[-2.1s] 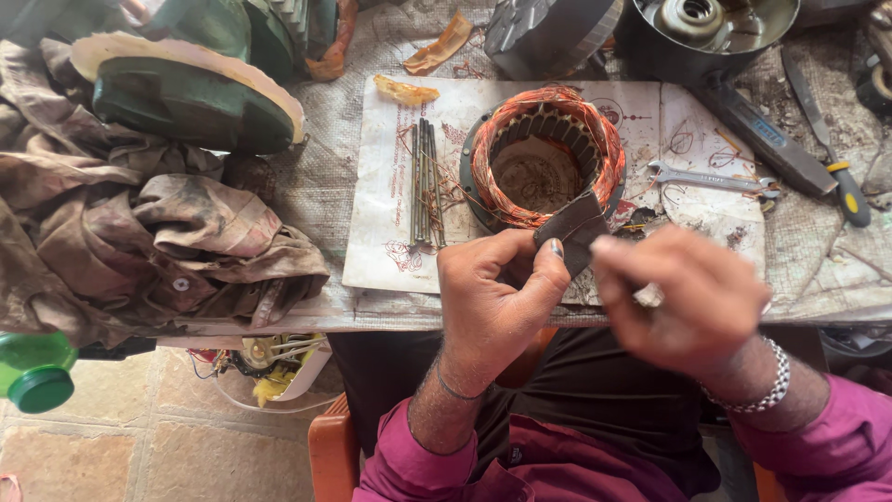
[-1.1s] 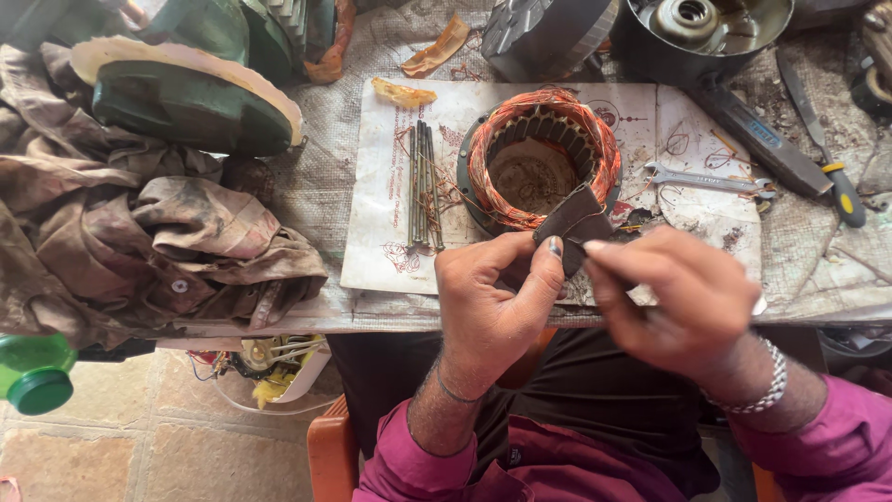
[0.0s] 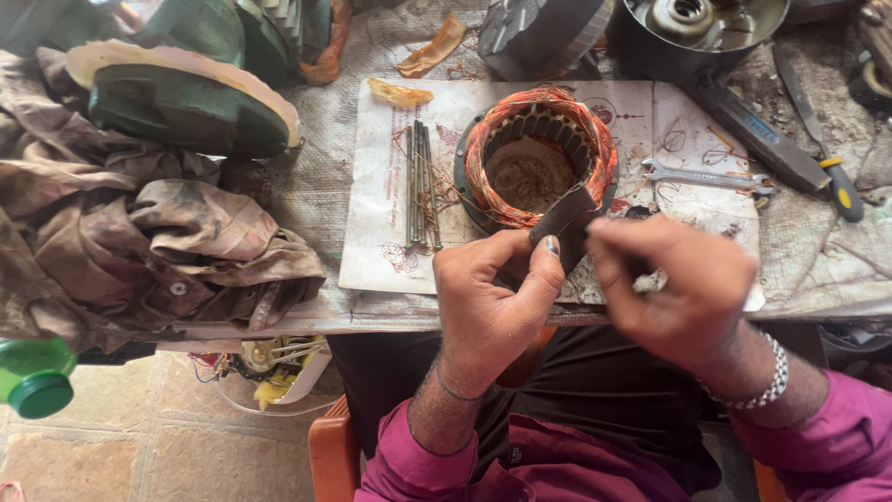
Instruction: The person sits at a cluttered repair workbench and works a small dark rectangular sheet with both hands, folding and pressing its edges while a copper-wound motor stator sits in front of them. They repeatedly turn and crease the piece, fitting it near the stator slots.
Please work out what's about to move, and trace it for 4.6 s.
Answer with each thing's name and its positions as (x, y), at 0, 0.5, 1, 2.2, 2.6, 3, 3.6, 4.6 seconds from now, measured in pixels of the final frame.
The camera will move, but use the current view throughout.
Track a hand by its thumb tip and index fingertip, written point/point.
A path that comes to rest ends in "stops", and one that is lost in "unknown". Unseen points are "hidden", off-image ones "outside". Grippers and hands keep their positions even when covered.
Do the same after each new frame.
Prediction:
right hand: (600, 244)/(606, 227) (604, 231)/(611, 216) (603, 231)/(613, 210) (601, 230)/(611, 213) (592, 243)/(597, 224) (586, 249)/(591, 236) (592, 238)/(599, 223) (593, 237)/(601, 225)

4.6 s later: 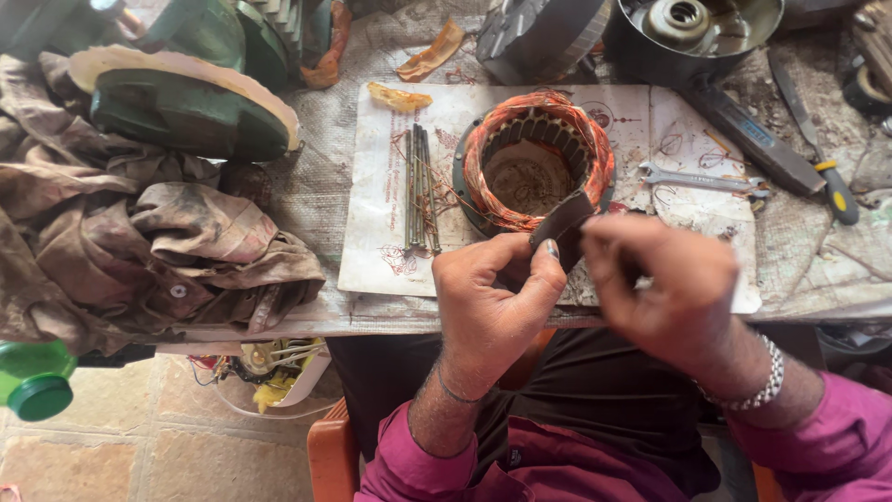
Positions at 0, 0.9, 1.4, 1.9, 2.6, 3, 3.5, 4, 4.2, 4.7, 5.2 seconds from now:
right hand: (591, 240)/(599, 228) (578, 268)/(579, 247) (578, 263)/(581, 248) (588, 243)/(598, 230) (598, 235)/(609, 214) (577, 260)/(584, 246) (579, 254)/(587, 238) (579, 258)/(588, 243) (594, 236)/(606, 222) (594, 236)/(606, 221) (589, 239)/(600, 225)

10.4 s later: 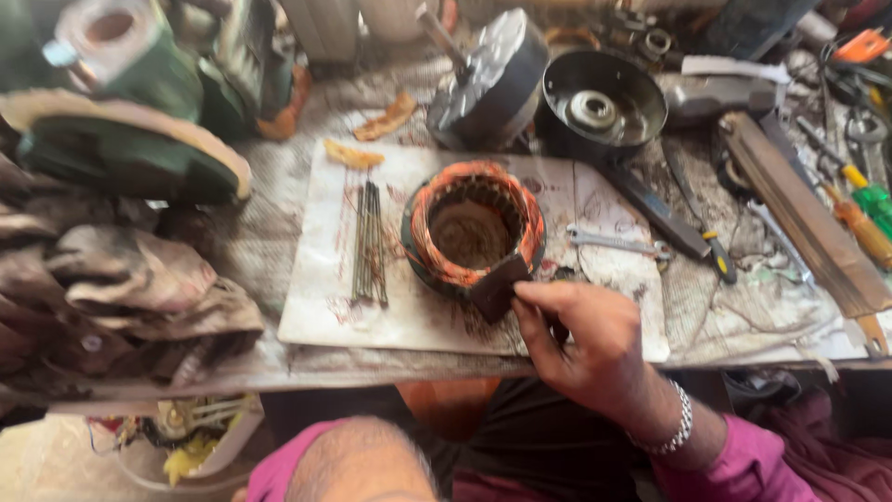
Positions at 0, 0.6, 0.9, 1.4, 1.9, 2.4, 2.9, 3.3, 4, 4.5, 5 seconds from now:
left hand: outside (487, 288)/(453, 295) (490, 303)/(472, 311) (493, 307)/(480, 328) (492, 305)/(494, 318) (473, 319)/(469, 310) (461, 298)/(435, 286) (460, 292)/(442, 274) (454, 293)/(446, 265) (460, 292)/(441, 295) (466, 289)/(446, 314)

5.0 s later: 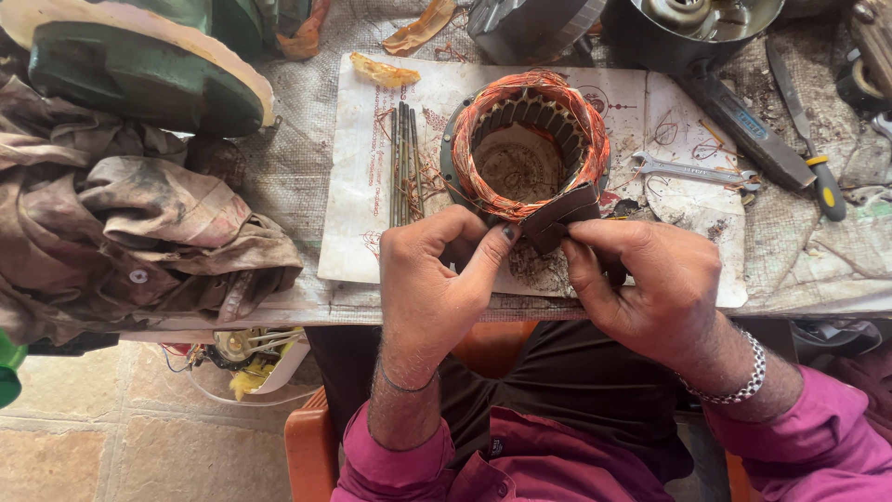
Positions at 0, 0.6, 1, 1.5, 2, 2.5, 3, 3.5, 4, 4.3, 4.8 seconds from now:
left hand: (510, 227)/(487, 254) (525, 252)/(525, 236) (542, 241)/(541, 235) stops

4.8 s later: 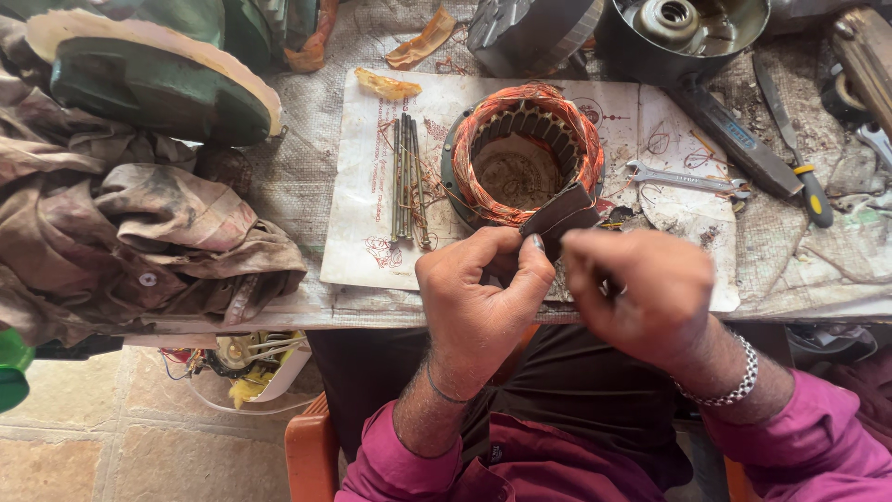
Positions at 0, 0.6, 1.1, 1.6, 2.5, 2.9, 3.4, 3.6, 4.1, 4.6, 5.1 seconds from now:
left hand: (538, 242)/(533, 243) (540, 245)/(532, 244) (538, 245)/(528, 248) (543, 238)/(530, 252) stops
right hand: (566, 256)/(572, 242) (578, 239)/(589, 224) (573, 243)/(583, 230) (573, 246)/(583, 229) (579, 235)/(592, 218) (580, 235)/(591, 219) (576, 239)/(589, 224) (574, 243)/(583, 228) stops

